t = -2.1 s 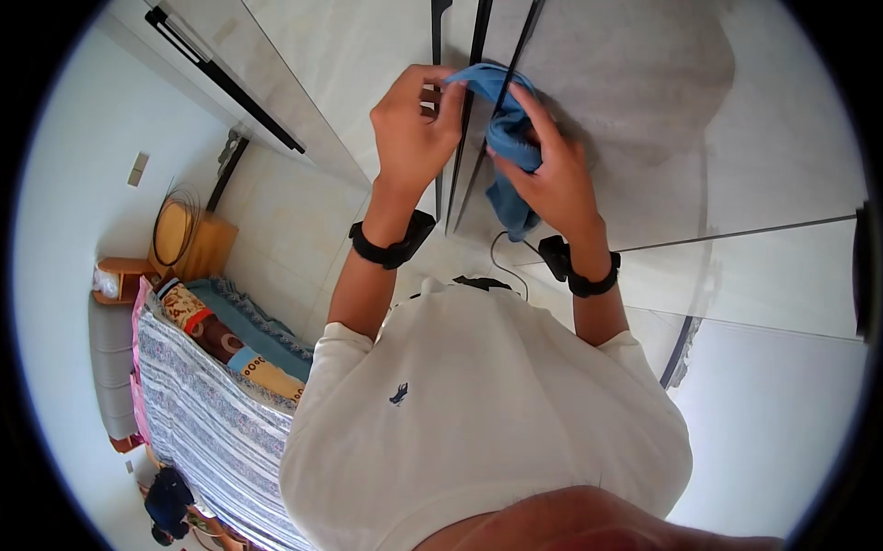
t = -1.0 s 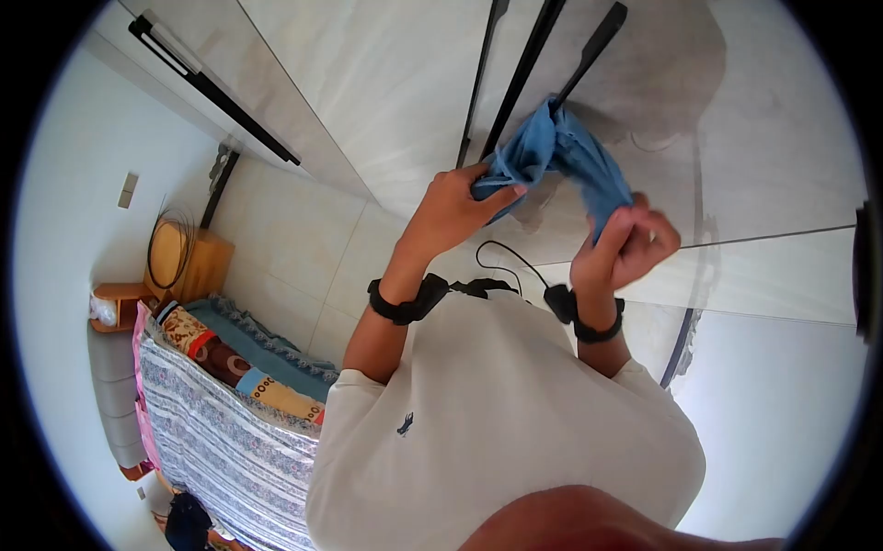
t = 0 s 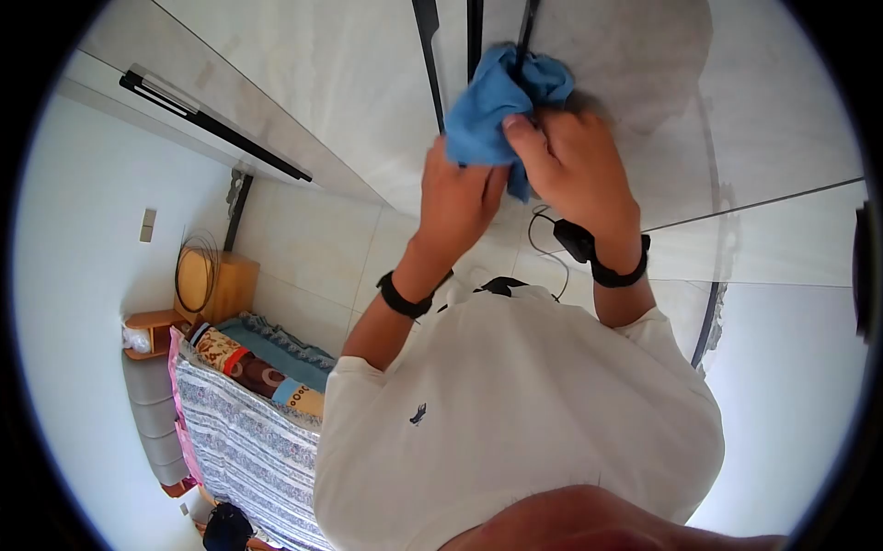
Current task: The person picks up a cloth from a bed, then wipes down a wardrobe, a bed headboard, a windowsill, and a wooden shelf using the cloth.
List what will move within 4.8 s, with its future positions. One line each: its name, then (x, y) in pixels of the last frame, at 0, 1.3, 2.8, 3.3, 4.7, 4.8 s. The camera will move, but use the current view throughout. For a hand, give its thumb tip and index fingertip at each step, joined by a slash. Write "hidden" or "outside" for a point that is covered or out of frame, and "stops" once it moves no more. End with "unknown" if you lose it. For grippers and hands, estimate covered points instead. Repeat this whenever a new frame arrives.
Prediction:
blue cloth: (497, 107) (498, 186) (492, 175) (544, 115) (511, 93) (505, 121)
left hand: (496, 164)/(504, 137) (491, 225)/(473, 197) (505, 182)/(467, 133) (462, 146)/(450, 107) (508, 140)/(487, 79) (500, 168)/(489, 101)
right hand: (512, 122)/(535, 147) (492, 193)/(513, 208) (527, 204)/(531, 191) (598, 133)/(579, 108) (521, 90)/(523, 50) (524, 117)/(524, 85)

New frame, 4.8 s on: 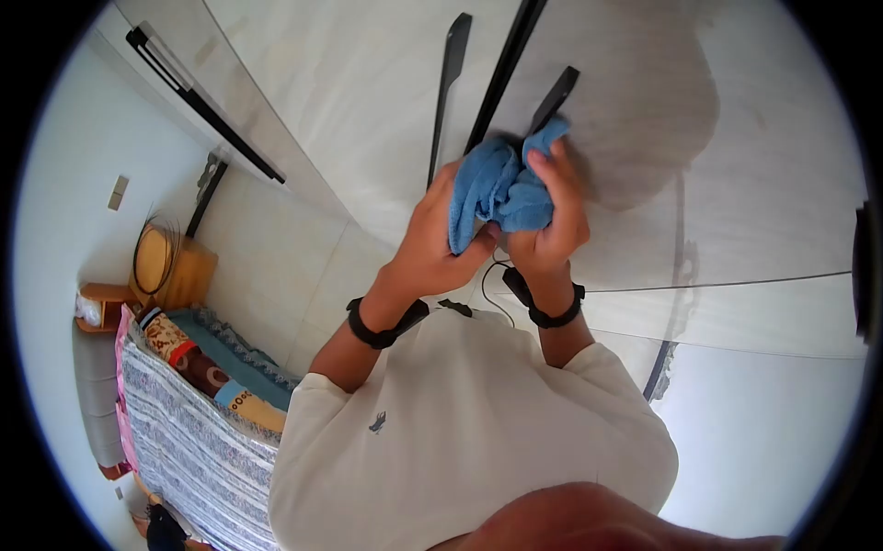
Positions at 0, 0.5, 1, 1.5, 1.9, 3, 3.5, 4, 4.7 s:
blue cloth: (502, 185) (486, 223) (601, 296) (428, 243) (482, 224) (453, 128) (455, 137) (476, 34) (449, 177)
left hand: (486, 226)/(490, 160) (451, 248)/(444, 221) (527, 267)/(541, 229) (431, 239)/(435, 193) (457, 226)/(497, 197) (436, 119)/(446, 88) (427, 112)/(443, 89) (408, 65)/(407, 51) (421, 170)/(426, 171)
right hand: (522, 184)/(531, 156) (501, 248)/(504, 232) (612, 369)/(647, 321) (488, 289)/(468, 283) (479, 264)/(466, 218) (447, 150)/(482, 132) (469, 163)/(483, 147) (475, 47)/outside (438, 196)/(446, 177)

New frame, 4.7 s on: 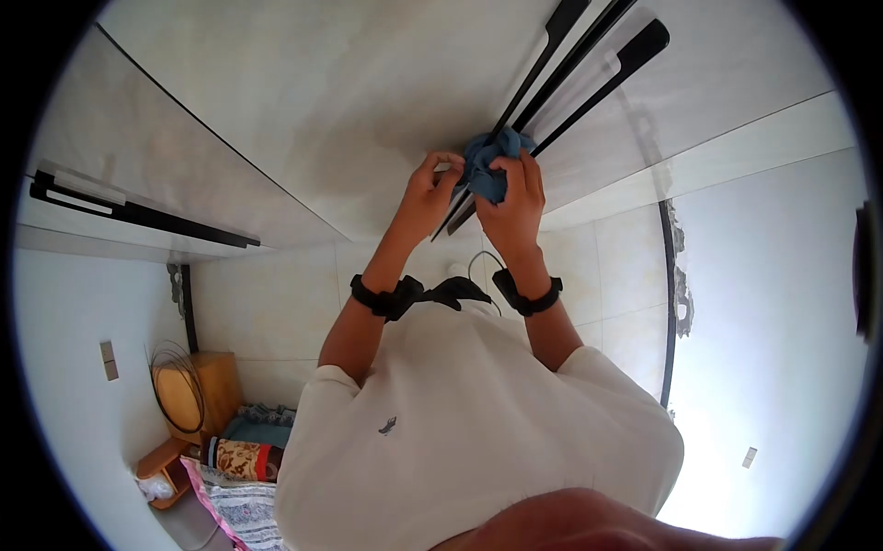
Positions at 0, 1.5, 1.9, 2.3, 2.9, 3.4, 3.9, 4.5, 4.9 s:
blue cloth: (490, 160) (403, 150) (365, 102) (318, 140) (252, 151) (222, 123) (144, 155) (161, 146) (187, 189)
left hand: (457, 164)/(459, 162) (402, 169)/(372, 143) (381, 128)/(347, 89) (320, 140)/(283, 139) (245, 167)/(246, 162) (242, 153)/(228, 144) (155, 208)/(151, 185) (173, 203)/(155, 184) (192, 202)/(173, 192)
right hand: (487, 180)/(495, 161) (428, 183)/(422, 143) (381, 167)/(373, 129) (365, 150)/(342, 163) (259, 157)/(269, 150) (228, 123)/(234, 111) (139, 145)/(152, 139) (159, 136)/(159, 123) (195, 184)/(199, 172)

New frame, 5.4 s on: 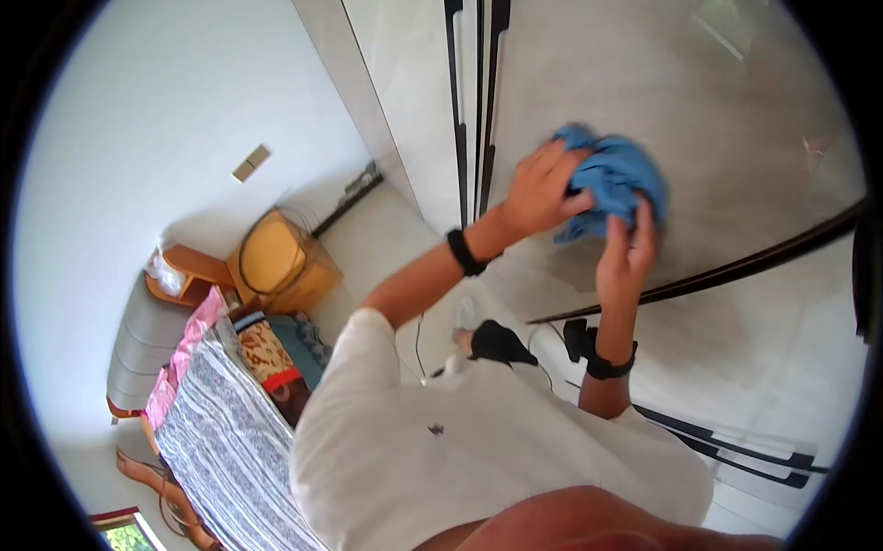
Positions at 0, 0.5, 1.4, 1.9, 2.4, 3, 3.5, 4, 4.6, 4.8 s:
blue cloth: (613, 179) (545, 209) (553, 167) (510, 131) (500, 106) (514, 93) (444, 47) (433, 103) (446, 114) (477, 166)
left hand: (589, 189)/(587, 150) (540, 236)/(545, 213) (499, 179)/(507, 134) (481, 100)/(486, 67) (469, 95)/(468, 90) (496, 84)/(497, 72) (348, 17)/(351, 23) (386, 45)/(427, 59) (424, 94)/(439, 129) (460, 162)/(474, 173)
right hand: (612, 211)/(628, 188) (531, 236)/(554, 201) (547, 182)/(568, 155) (511, 144)/(522, 112) (507, 116)/(530, 94) (504, 90)/(529, 69) (516, 70)/(512, 53) (501, 149)/(512, 136) (468, 128)/(496, 111) (472, 168)/(508, 171)

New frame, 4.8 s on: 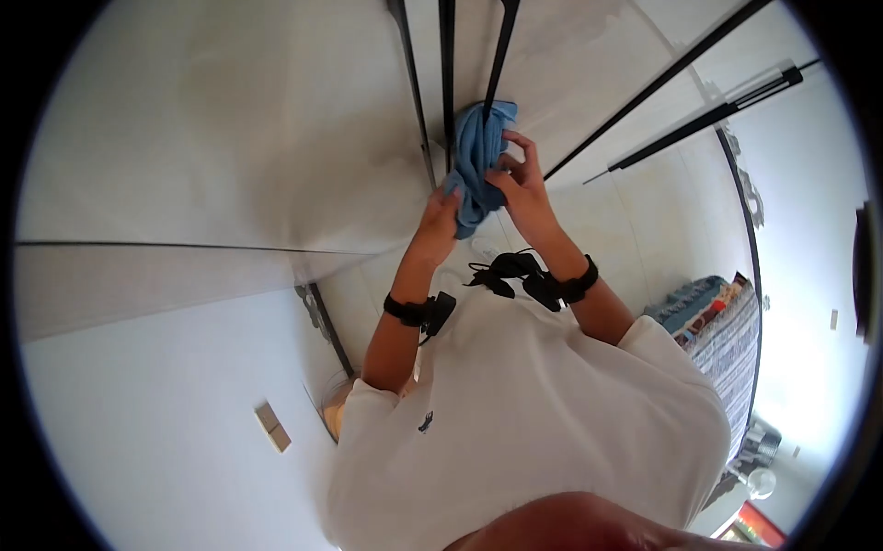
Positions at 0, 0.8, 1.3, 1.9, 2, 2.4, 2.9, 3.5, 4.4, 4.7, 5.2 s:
blue cloth: (477, 163) (505, 121) (462, 144) (497, 139) (497, 141) (480, 104) (477, 89) (512, 161) (593, 214) (662, 180) (571, 152)
left hand: (461, 179)/(468, 171) (484, 162)/(454, 120) (478, 145)/(463, 135) (501, 174)/(482, 162) (498, 193)/(484, 172) (468, 180)/(469, 167) (465, 202)/(451, 168) (452, 236)/(450, 210) (535, 171)/(548, 92) (630, 167)/(659, 94) (433, 174)/(403, 145)
right hand: (489, 168)/(507, 134) (547, 171)/(540, 155) (486, 197)/(489, 190) (505, 167)/(509, 137) (506, 160)/(515, 129) (474, 93)/(514, 82) (489, 63)/(518, 44) (575, 182)/(569, 158) (626, 322)/(664, 248) (692, 256)/(709, 224) (624, 183)/(658, 164)

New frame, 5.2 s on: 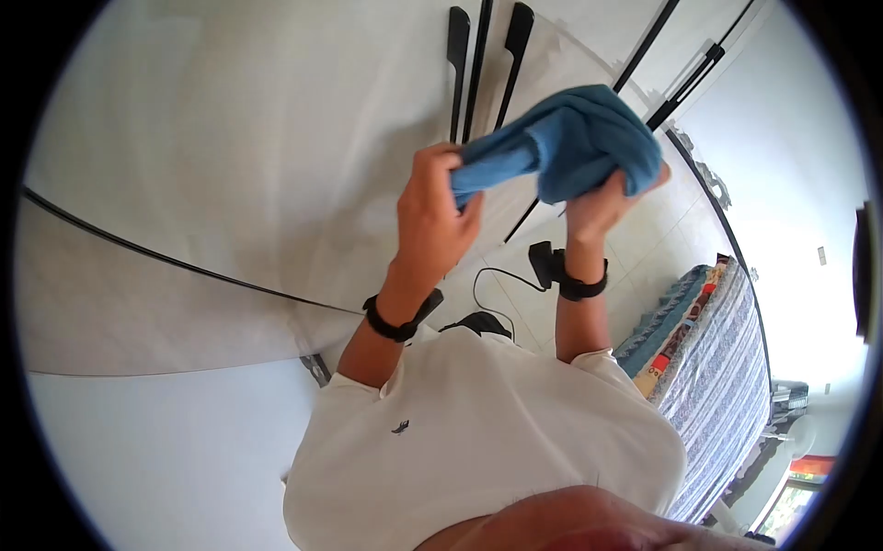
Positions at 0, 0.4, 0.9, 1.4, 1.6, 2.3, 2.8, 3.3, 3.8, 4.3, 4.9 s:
blue cloth: (573, 141) (448, 106) (446, 184) (442, 126) (444, 136) (437, 175) (440, 201) (444, 239) (479, 68) (439, 119) (456, 178)
left hand: (475, 179)/(459, 152) (425, 149)/(420, 115) (451, 227)/(437, 227) (446, 175)/(407, 122) (449, 182)/(408, 126) (421, 192)/(404, 161) (441, 233)/(434, 193) (440, 242)/(451, 228) (477, 176)/(468, 117) (486, 209)/(481, 180) (466, 204)/(434, 197)
right hand: (609, 155)/(626, 138) (465, 109)/(474, 63) (451, 170)/(456, 145) (450, 77)/(474, 53) (462, 105)/(473, 88) (463, 143)/(474, 112) (462, 193)/(457, 165) (466, 225)/(460, 203) (488, 60)/(486, 16) (447, 138)/(428, 120) (457, 177)/(450, 158)

